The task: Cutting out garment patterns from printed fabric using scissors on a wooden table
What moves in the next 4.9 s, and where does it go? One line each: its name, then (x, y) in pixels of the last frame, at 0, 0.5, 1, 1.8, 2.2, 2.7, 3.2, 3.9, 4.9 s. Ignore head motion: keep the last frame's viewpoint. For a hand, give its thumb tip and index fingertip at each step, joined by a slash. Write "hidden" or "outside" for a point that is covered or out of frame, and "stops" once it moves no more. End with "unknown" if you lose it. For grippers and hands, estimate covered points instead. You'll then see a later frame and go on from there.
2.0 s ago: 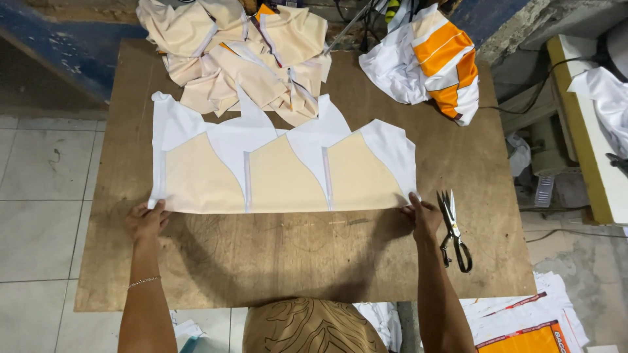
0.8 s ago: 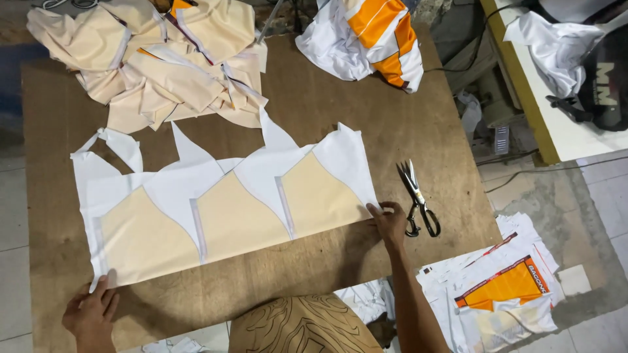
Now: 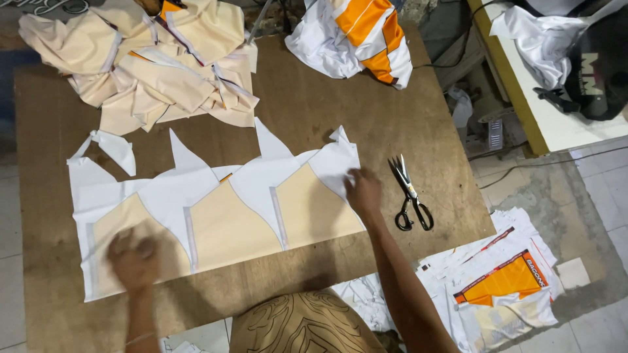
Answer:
black-handled tailor scissors: (410, 195) (410, 195) (410, 195) (410, 195) (411, 191) (409, 195) (392, 245) (288, 276) (288, 266)
left hand: (152, 242)/(136, 235) (240, 185)/(239, 176) (249, 176)/(247, 172) (284, 194)/(278, 175) (311, 216)/(301, 189) (306, 220)/(298, 202) (274, 230)/(267, 221) (259, 230)/(261, 223) (263, 230)/(261, 219)
right hand: (345, 179)/(348, 174) (325, 156)/(324, 150) (327, 155)/(328, 153) (327, 180)/(330, 172) (398, 204)/(402, 199) (401, 219)/(411, 215) (386, 262)/(394, 252) (282, 286)/(288, 291) (280, 277)/(287, 284)

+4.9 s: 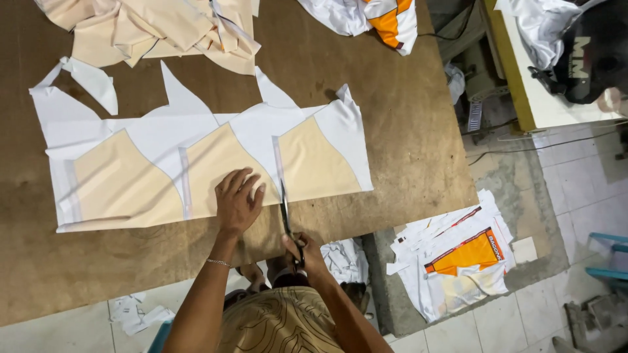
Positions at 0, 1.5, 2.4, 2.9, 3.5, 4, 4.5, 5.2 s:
black-handled tailor scissors: (287, 226) (279, 181) (371, 234) (376, 215) (383, 212) (380, 196) (375, 179) (356, 161)
left hand: (263, 187)/(260, 176) (269, 191)/(252, 165) (333, 188)/(325, 178) (331, 184)/(327, 182) (337, 187)/(327, 177) stops
right hand: (280, 235)/(286, 244) (269, 187)/(279, 200) (366, 249)/(365, 247) (370, 228)/(368, 234) (377, 226)/(378, 227) (378, 212)/(376, 211) (368, 195)/(373, 192) (347, 176)/(351, 175)

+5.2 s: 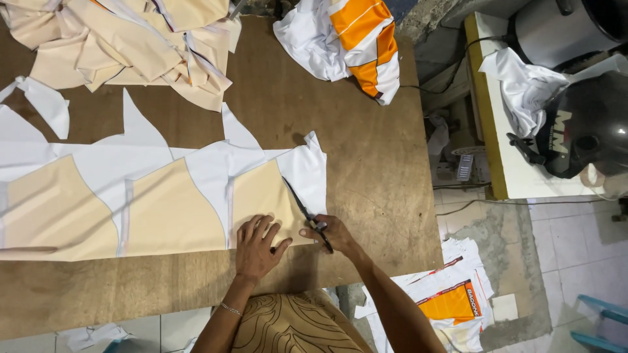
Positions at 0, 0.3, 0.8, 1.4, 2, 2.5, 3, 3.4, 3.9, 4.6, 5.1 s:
black-handled tailor scissors: (308, 216) (296, 206) (288, 193) (310, 157) (299, 149) (285, 155) (278, 165) (280, 180) (287, 181) (351, 213) (364, 248)
beige fabric panel: hidden hidden hidden (267, 210) (267, 210) (267, 210) (267, 210) (267, 210) (267, 212) (244, 90) (197, 19)
left hand: (291, 242)/(278, 228) (290, 241)/(279, 225) (288, 238)/(279, 223) (296, 247)/(286, 221) (297, 244)/(286, 222) (298, 240)/(286, 218) (296, 244)/(285, 220) (299, 248)/(285, 218) (292, 240)/(287, 220) (226, 93)/(211, 85) (314, 211)/(305, 187)
right hand: (297, 231)/(306, 226) (283, 219)/(293, 221) (277, 201)/(291, 210) (327, 171)/(318, 155) (321, 156)/(306, 141) (301, 165)/(295, 155) (291, 181)/(287, 164) (287, 197)/(299, 182) (301, 200)/(301, 171) (339, 229)/(341, 222) (359, 257)/(349, 256)

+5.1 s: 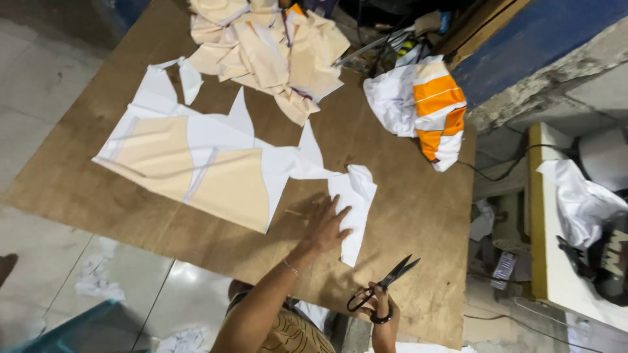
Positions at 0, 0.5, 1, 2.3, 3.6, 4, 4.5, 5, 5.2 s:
black-handled tailor scissors: (384, 284) (369, 275) (369, 259) stops
white fabric sheet printed with beige panels: (208, 157) (208, 157) (203, 152) (187, 163) (202, 175) (204, 170) (203, 160) (190, 154) (190, 154)
left hand: (349, 231)/(348, 208) (199, 197)/(192, 177) (103, 163)/(98, 157) (93, 176)/(75, 161) (155, 97)/(152, 96) (157, 92)/(154, 90) (164, 97)/(158, 86) (233, 194)/(236, 178) (219, 199)/(221, 183)
right hand: (379, 286)/(368, 285) (358, 279)/(371, 282) (343, 295)/(352, 295) (252, 240)/(271, 233) (312, 157)/(315, 158) (316, 156)/(319, 157) (315, 153)/(320, 148) (357, 265)/(366, 268) (356, 275)/(362, 277)

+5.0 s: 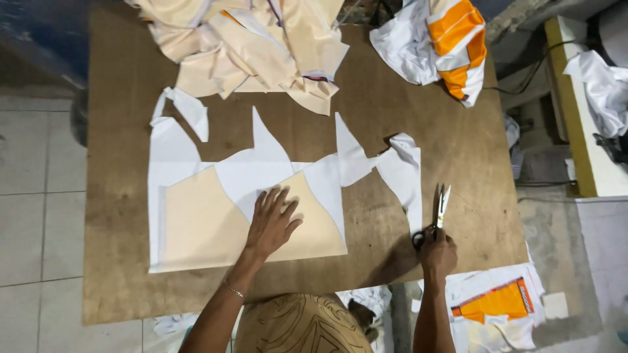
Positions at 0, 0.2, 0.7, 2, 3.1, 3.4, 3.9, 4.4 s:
black-handled tailor scissors: (437, 222) (434, 224) (434, 221) (349, 294) (355, 267) (355, 267) (349, 248) (342, 231)
left hand: (301, 222)/(295, 204) (292, 233)/(284, 215) (278, 259)/(273, 240) (319, 238)/(315, 227) (328, 253)/(314, 227) (329, 253)/(314, 227) stops
right hand: (427, 232)/(435, 231) (428, 239)/(432, 238) (431, 240)/(441, 235) (344, 309)/(346, 306) (346, 289)/(358, 281) (348, 292)/(360, 284) (354, 263)/(359, 262) (354, 251)/(354, 243)

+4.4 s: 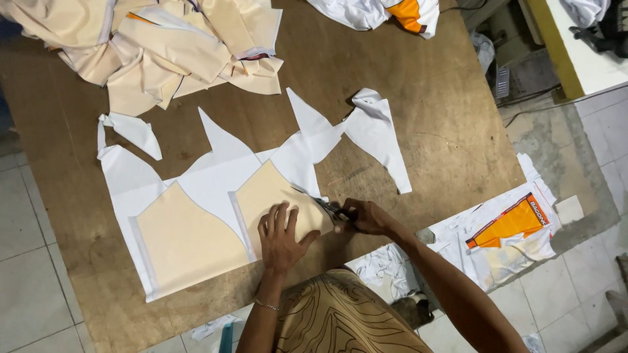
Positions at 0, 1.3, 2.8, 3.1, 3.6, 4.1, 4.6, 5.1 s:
black-handled tailor scissors: (327, 206) (299, 197) (263, 293) (252, 298) (257, 297) (249, 278) (246, 246) (237, 238)
left hand: (321, 234)/(295, 212) (317, 232)/(296, 210) (228, 243)/(223, 228) (227, 244)/(223, 226) (228, 246)/(220, 223) (230, 246)/(216, 223) (235, 248)/(214, 222) (234, 248)/(219, 225)
right hand: (344, 222)/(342, 214) (303, 212)/(306, 206) (263, 319)/(269, 313) (240, 323)/(253, 313) (243, 320)/(258, 312) (239, 300)/(247, 294) (238, 275)/(244, 264) (228, 248)/(235, 249)

